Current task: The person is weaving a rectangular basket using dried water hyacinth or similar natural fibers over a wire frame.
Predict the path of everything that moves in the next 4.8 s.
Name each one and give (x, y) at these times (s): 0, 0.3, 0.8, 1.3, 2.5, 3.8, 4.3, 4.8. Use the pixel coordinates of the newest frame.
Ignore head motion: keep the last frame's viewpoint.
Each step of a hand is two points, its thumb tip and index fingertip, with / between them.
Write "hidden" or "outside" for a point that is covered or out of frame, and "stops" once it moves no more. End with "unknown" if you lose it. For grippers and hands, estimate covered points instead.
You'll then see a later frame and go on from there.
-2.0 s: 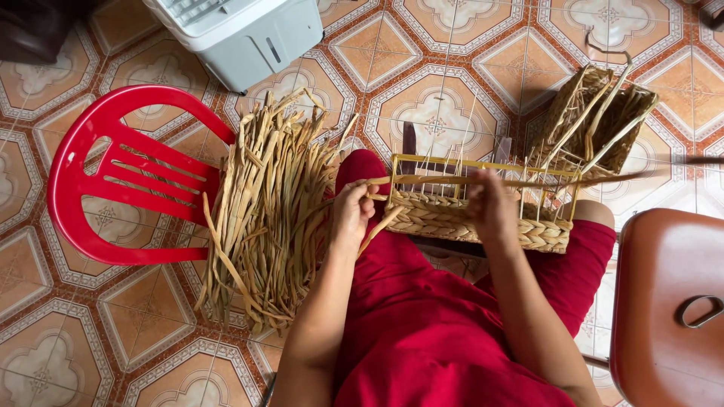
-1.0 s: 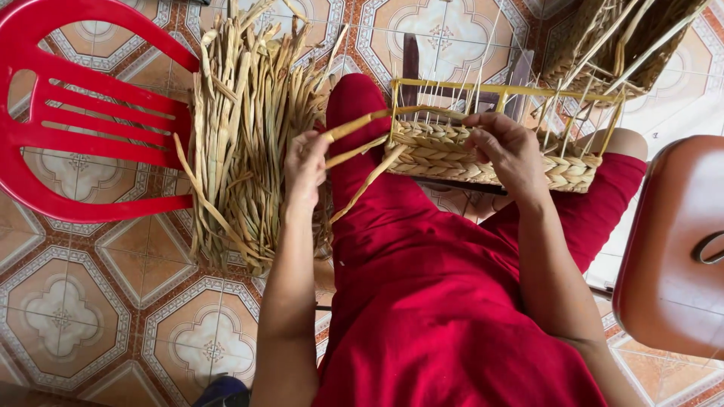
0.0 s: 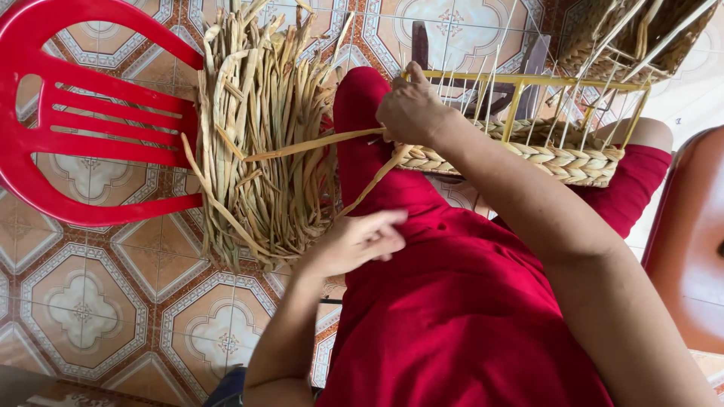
long dried water hyacinth strand: (300, 147) (291, 138) (285, 129) (293, 142) (327, 81) (577, 124) (571, 98) (566, 155)
short dried water hyacinth strand: (371, 184) (347, 161) (321, 111) (410, 58) (440, 210) (470, 180) (445, 184) (445, 185)
left hand: (389, 235)/(399, 212) (407, 170)/(384, 139) (386, 125)/(386, 122) (390, 121)/(393, 111) (406, 127)/(417, 110) (419, 128)/(418, 120) (415, 117)/(417, 113) (425, 131)/(431, 124)
right hand: (386, 135)/(404, 128) (390, 124)/(393, 125) (382, 127)/(385, 123) (417, 129)/(408, 115) (433, 187)/(422, 179) (500, 115)/(484, 111) (466, 117)/(462, 120) (475, 137)/(489, 122)

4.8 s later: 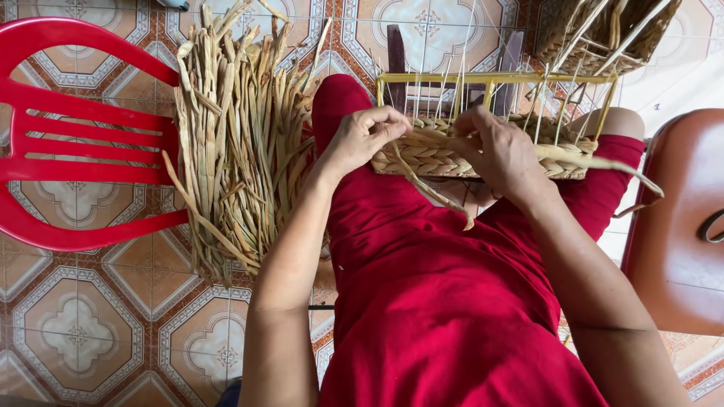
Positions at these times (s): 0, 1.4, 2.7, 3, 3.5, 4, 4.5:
long dried water hyacinth strand: (543, 153) (575, 174) (557, 128) (574, 108) (497, 157) (495, 163) (573, 211)
short dried water hyacinth strand: (428, 189) (445, 153) (465, 170) (455, 175) (459, 168) (471, 145) (457, 99)
left hand: (403, 137)/(409, 129) (416, 130)/(424, 119) (425, 126)/(422, 116) (427, 124)/(431, 122) (437, 121)/(437, 130) (447, 125)/(448, 114) (445, 121)/(443, 117)
right hand: (453, 140)/(466, 124) (469, 135)/(479, 122) (450, 125)/(452, 114) (487, 119)/(474, 119) (492, 157)/(504, 147) (488, 168)/(479, 160) (471, 120)/(469, 121)

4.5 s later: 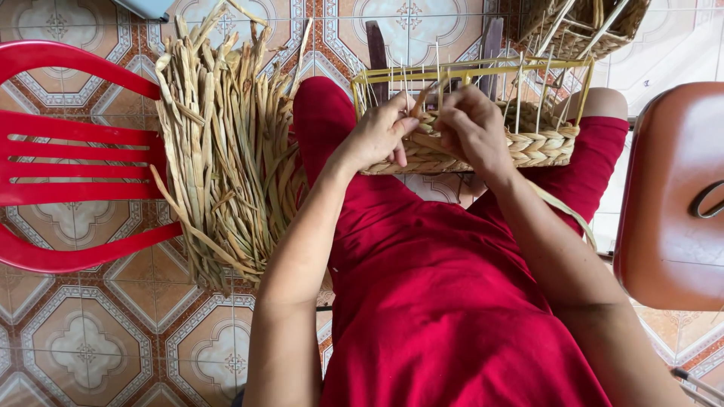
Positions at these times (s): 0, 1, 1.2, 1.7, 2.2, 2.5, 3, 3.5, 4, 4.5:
long dried water hyacinth strand: (541, 193) (485, 164) (473, 160) (479, 173) (470, 174) stops
short dried water hyacinth strand: (428, 93) (456, 131) (449, 130) (446, 130) (439, 131) (439, 131) (439, 131) hidden hidden hidden
pale tapered water hyacinth strand: hidden hidden hidden hidden hidden hidden hidden hidden (201, 132) (473, 115)
left hand: (419, 116)/(417, 112) (414, 115)/(417, 100) (416, 116)/(416, 94) (420, 122)/(412, 100) (295, 100)/(296, 90) (206, 141)/(199, 141) (211, 142)/(203, 144) (223, 139)/(226, 132) (206, 144)/(208, 145) (391, 141)/(389, 130)
right hand: (444, 113)/(443, 114) (494, 133)/(501, 130) (525, 69)/(534, 35) (572, 13)/(566, 31) (639, 66)/(634, 50) (573, 78)/(573, 57) (513, 92)/(505, 77) (439, 131)/(429, 121) (432, 135)/(424, 125) (557, 103)/(548, 104)

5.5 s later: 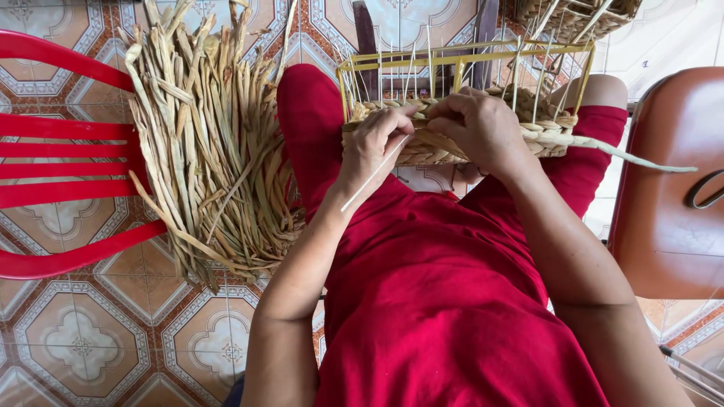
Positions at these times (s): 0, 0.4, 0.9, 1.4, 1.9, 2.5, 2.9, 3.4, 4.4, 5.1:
long dried water hyacinth strand: (452, 147) (546, 202) (460, 124) (520, 149) (480, 113) (562, 170) (483, 108) (577, 166) (492, 104) (475, 136)
pale tapered water hyacinth strand: (571, 141) (580, 134) (589, 158) (587, 154) (510, 202) (456, 147) (592, 207) (506, 64) (565, 212) (453, 81)
left hand: (411, 130)/(404, 126) (415, 115)/(410, 110) (435, 126)/(438, 120) (418, 114)/(422, 104) (430, 120)/(432, 120) (423, 107)/(424, 89) (461, 129)/(455, 128) (447, 119)/(436, 108) (449, 125)/(453, 126) (434, 108)/(440, 104)
right hand: (434, 124)/(437, 114) (427, 127)/(440, 119) (467, 130)/(469, 127) (438, 109)/(445, 84) (480, 118)/(484, 94) (451, 163)/(471, 141) (486, 124)/(496, 111) (450, 109)/(449, 97) (491, 123)/(495, 120) (505, 134)/(497, 132)

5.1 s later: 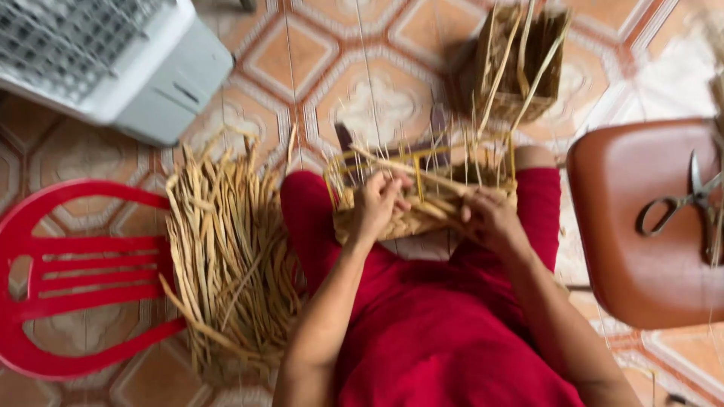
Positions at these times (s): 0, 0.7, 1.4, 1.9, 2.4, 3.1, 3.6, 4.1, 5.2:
long dried water hyacinth strand: (436, 210) (472, 233) (539, 195) (511, 186) (523, 193) (533, 203) (523, 157) (481, 229) (551, 183)
pale tapered water hyacinth strand: (413, 171) (524, 199) (553, 219) (539, 194) (533, 237) (464, 206) (521, 185) (518, 167) (564, 203)
left hand: (402, 193)/(407, 190) (392, 206)/(399, 200) (430, 204)/(425, 202) (423, 200)/(423, 193) (426, 191)/(424, 191) (434, 191)/(435, 193) (432, 194)/(430, 188) (439, 190)/(439, 193) (457, 195)/(452, 194)
right hand: (466, 204)/(459, 203) (548, 204)/(554, 190) (465, 196)/(460, 185) (431, 195)/(433, 177) (458, 199)/(456, 190) (468, 220)/(470, 216) (453, 185)/(458, 187) (473, 186)/(465, 178) (487, 195)/(483, 186)

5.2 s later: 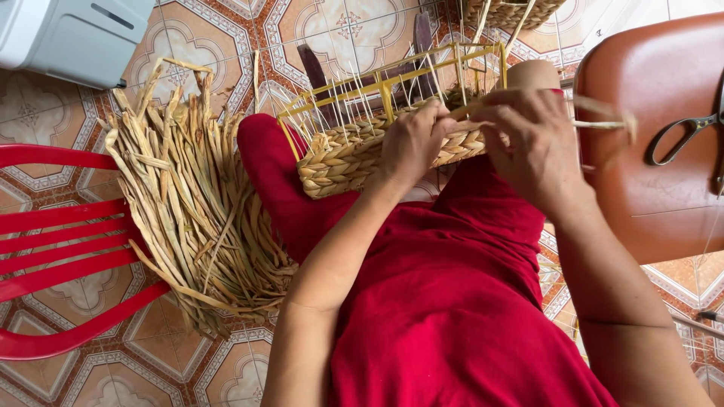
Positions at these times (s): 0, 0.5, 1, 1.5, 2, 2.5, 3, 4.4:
long dried water hyacinth strand: (571, 102) (532, 77) (564, 71) (552, 109) (600, 100) (568, 117) (549, 123) (499, 52)
pale tapered water hyacinth strand: (583, 124) (554, 144) (531, 156) (530, 154) (494, 119) (489, 64) (515, 117) (501, 124)
left hand: (454, 124)/(448, 124) (439, 118)/(439, 109) (451, 118)/(453, 119) (417, 104)/(418, 102) (475, 123)/(467, 117) (455, 113)/(454, 111) (470, 107)/(476, 109) (469, 102)/(471, 100)
right hand: (490, 123)/(484, 113) (481, 97)/(476, 101) (505, 103)/(502, 78) (527, 113)/(532, 101) (505, 120)/(500, 111) (487, 101)/(480, 101) (517, 120)/(534, 109) (537, 76)/(533, 83)

